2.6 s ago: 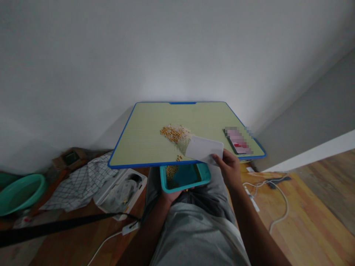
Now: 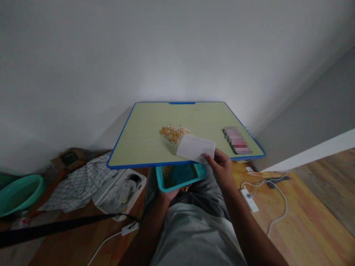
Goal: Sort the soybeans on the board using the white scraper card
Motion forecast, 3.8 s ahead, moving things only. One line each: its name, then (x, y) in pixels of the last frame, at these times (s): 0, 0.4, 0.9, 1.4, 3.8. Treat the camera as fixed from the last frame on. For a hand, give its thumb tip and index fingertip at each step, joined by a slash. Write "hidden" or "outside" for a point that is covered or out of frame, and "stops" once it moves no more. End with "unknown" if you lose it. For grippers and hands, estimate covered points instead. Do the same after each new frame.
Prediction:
white scraper card: (196, 149) (208, 144) (187, 156) (195, 155) (208, 162)
right hand: (204, 154)/(203, 152) (205, 154)/(218, 140) (191, 165)/(185, 151) (198, 167)/(194, 150) (201, 180)/(205, 154)

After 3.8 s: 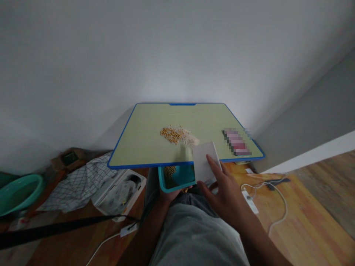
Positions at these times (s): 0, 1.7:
white scraper card: (207, 163) (196, 149)
right hand: (200, 180)/(205, 155) (189, 163)/(195, 143)

